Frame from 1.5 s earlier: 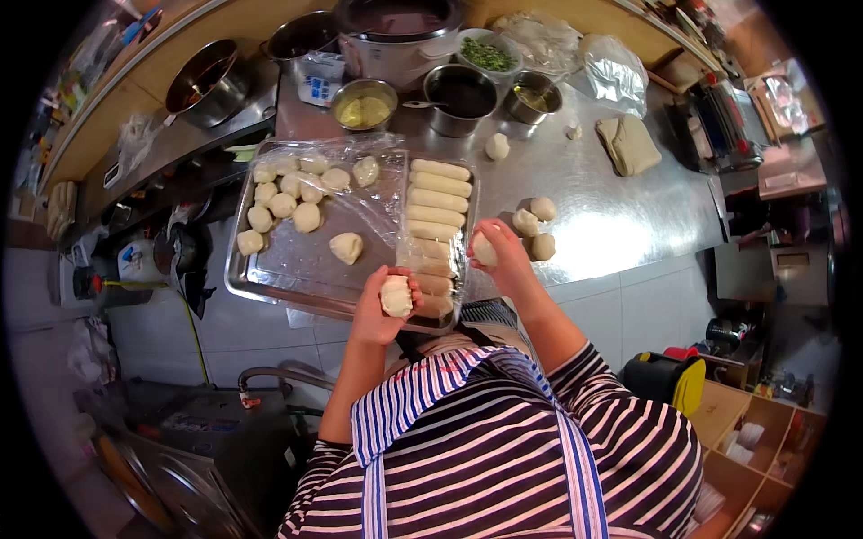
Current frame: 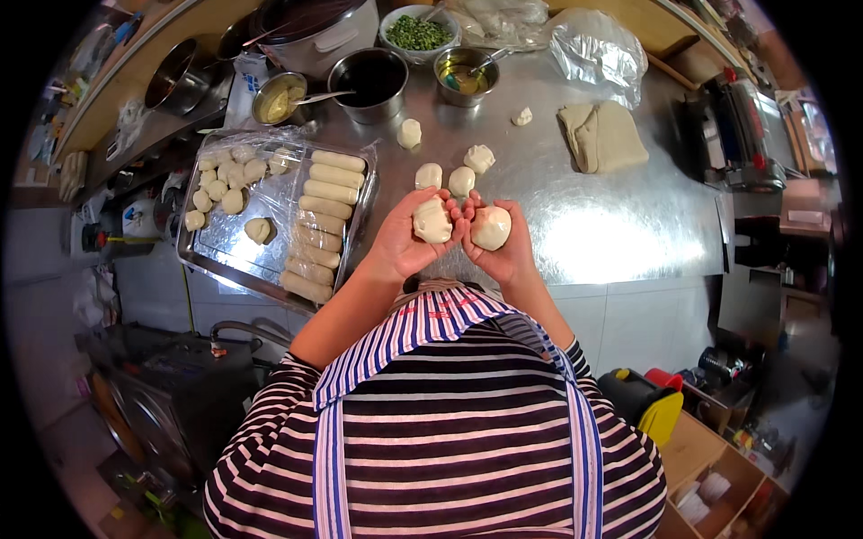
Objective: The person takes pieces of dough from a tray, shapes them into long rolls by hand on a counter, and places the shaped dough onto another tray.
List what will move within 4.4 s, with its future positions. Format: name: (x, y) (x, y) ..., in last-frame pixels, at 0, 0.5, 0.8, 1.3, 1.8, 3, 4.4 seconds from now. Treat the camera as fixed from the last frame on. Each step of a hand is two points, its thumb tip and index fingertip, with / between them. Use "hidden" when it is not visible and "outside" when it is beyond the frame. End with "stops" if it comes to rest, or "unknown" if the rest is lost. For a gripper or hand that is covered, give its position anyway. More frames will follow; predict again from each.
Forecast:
lumpy white dough piece: (431, 221) (412, 220) (406, 226) (418, 212) (406, 221) (417, 219) (450, 221)
smooth white dough piece: (491, 228) (498, 238) (500, 242) (514, 235) (509, 244) (499, 234) (492, 224)
left hand: (426, 189)/(444, 194) (395, 172)/(420, 195) (396, 183)/(412, 213) (416, 180)/(445, 177) (404, 171)/(411, 209) (421, 176)/(429, 201) (478, 224)/(471, 222)
right hand: (497, 200)/(480, 196) (502, 209)/(498, 216) (510, 209)/(498, 225) (533, 211)/(514, 198) (515, 213)/(509, 229) (523, 186)/(487, 199) (526, 186)/(491, 189)

